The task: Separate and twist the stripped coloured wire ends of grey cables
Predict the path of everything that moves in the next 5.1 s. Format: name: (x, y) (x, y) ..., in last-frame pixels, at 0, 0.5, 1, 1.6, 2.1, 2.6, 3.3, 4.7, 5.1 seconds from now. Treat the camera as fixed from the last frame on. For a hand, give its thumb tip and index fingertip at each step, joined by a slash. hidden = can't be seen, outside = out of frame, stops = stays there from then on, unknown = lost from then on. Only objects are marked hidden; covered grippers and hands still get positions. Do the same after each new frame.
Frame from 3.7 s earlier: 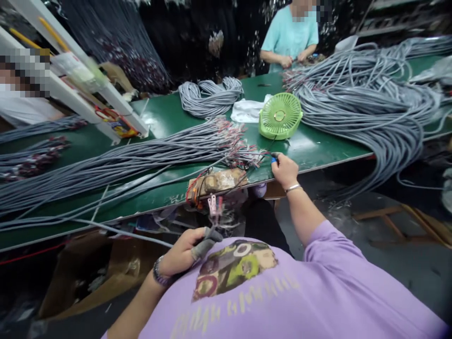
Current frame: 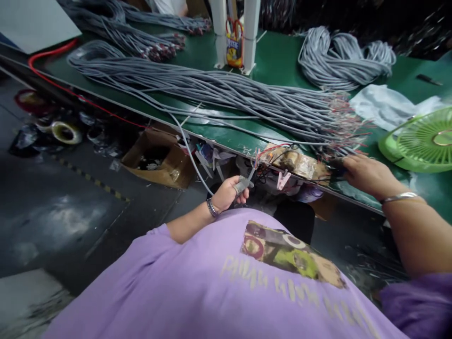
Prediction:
grey cable with stripped coloured wire ends: (191, 158) (188, 165) (191, 161) (193, 169) (192, 163) (196, 163) (198, 162) stops
thin black sleeve tube: (326, 165) hidden hidden (262, 225) (264, 224) (264, 225) (268, 228) (265, 223) (266, 219)
left hand: (251, 181)/(248, 187) (254, 186)/(249, 189) (262, 196)/(256, 195) (256, 210)/(252, 206) (258, 197)/(254, 191) (250, 183)/(246, 186) (259, 192)/(251, 195) (247, 178)/(244, 186) (242, 177)/(242, 179)

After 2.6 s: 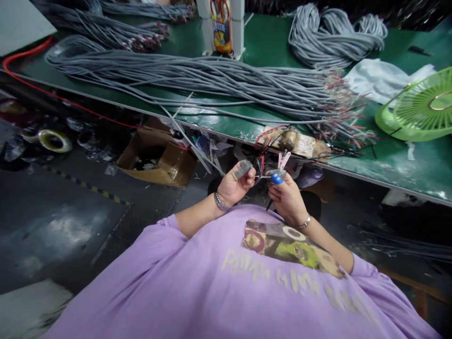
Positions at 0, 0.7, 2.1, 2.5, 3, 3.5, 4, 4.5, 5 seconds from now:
grey cable with stripped coloured wire ends: (194, 148) (197, 147) (199, 146) (197, 145) (195, 154) (183, 141) (184, 141) (203, 151) (211, 153)
left hand: (251, 164)/(247, 168) (261, 173)/(254, 177) (248, 161)/(245, 170) (242, 162)/(242, 164) (267, 187)/(261, 185) (232, 163)/(231, 167) (236, 178)/(239, 180) (266, 191)/(264, 190) (271, 199)/(270, 199)
right hand: (271, 176)/(272, 176) (271, 180)/(269, 179) (287, 171)/(283, 174) (292, 169)/(289, 174) (267, 180)/(269, 179) (257, 200)/(262, 206) (262, 185)/(263, 181) (308, 202)/(304, 193) (285, 186)/(291, 184)

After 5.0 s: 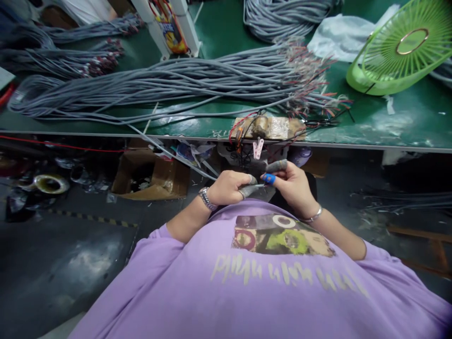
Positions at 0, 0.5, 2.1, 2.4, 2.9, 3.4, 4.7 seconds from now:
grey cable with stripped coloured wire ends: (180, 161) (171, 154) (175, 154) (175, 152) (172, 155) (168, 151) (174, 154)
left hand: (255, 191)/(254, 192) (244, 170)/(246, 172) (257, 170)/(252, 177) (256, 177)/(254, 181) (250, 186)/(251, 189) (246, 164)/(247, 168) (251, 183)/(251, 186)
right hand: (264, 176)/(270, 171) (280, 148)/(280, 156) (263, 134)/(257, 149) (268, 138)/(260, 153) (266, 152)/(264, 164) (254, 146)/(259, 156) (268, 143)/(263, 158)

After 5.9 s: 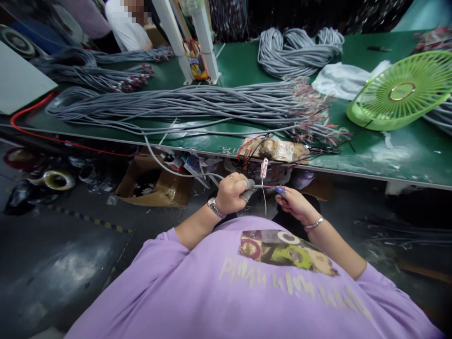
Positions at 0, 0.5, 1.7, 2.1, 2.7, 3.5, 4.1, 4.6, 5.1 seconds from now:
left hand: (254, 189)/(253, 187) (255, 183)/(252, 182) (255, 186)/(252, 185) (256, 191)/(252, 190) (248, 205)/(244, 202) (246, 194)/(243, 191) (254, 183)/(250, 183) (251, 192)/(248, 192) (234, 188)/(237, 181)
right hand: (274, 188)/(275, 194) (263, 164)/(263, 174) (268, 153)/(260, 166) (271, 154)/(262, 170) (272, 174)/(267, 188) (281, 167)/(280, 179) (266, 154)/(260, 168) (275, 158)/(264, 172) (278, 180)/(280, 187)

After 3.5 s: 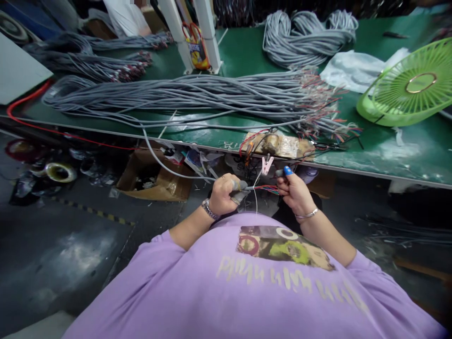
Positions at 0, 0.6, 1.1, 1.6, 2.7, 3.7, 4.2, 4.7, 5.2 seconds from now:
grey cable with stripped coloured wire ends: (165, 167) (166, 165) (166, 167) (163, 166) (157, 157) stops
grey cable with stripped coloured wire ends: hidden hidden hidden hidden (190, 141) (133, 169) (152, 168) (149, 169) (141, 172)
left hand: (248, 191)/(245, 188) (256, 180)/(252, 179) (253, 188)/(250, 189) (235, 184)/(238, 177) (260, 162)/(257, 164) (238, 198)/(238, 202) (263, 219)/(253, 221) (257, 218)/(252, 212) (251, 199)/(243, 195)
right hand: (284, 164)/(283, 176) (269, 150)/(263, 164) (278, 154)/(267, 169) (281, 177)/(282, 183) (279, 199)/(278, 201) (246, 189)/(247, 193) (262, 201)/(258, 196) (248, 195)/(250, 194) (254, 198)/(254, 191)

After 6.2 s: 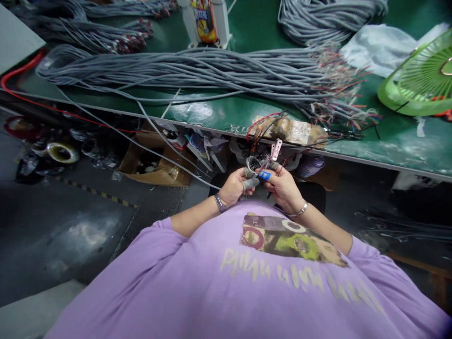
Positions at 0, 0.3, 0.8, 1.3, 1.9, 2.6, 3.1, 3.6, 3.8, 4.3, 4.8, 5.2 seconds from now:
left hand: (263, 181)/(252, 178) (262, 176)/(252, 179) (249, 173)/(242, 176) (266, 184)/(262, 170) (253, 165)/(248, 167) (245, 169)/(239, 173) (261, 179)/(258, 179) (252, 183)/(248, 183) (249, 177)/(248, 179) (250, 177)/(249, 180) (243, 168)/(243, 175) (237, 165)/(238, 177)
right hand: (259, 174)/(265, 169) (263, 173)/(268, 169) (271, 180)/(270, 172) (260, 177)/(265, 176) (265, 174)/(269, 175) (269, 173)/(274, 175) (268, 172)/(272, 173) (257, 172)/(261, 167) (262, 170)/(263, 168) (254, 174)/(257, 174) (255, 188)/(258, 189) (266, 175)/(265, 164)

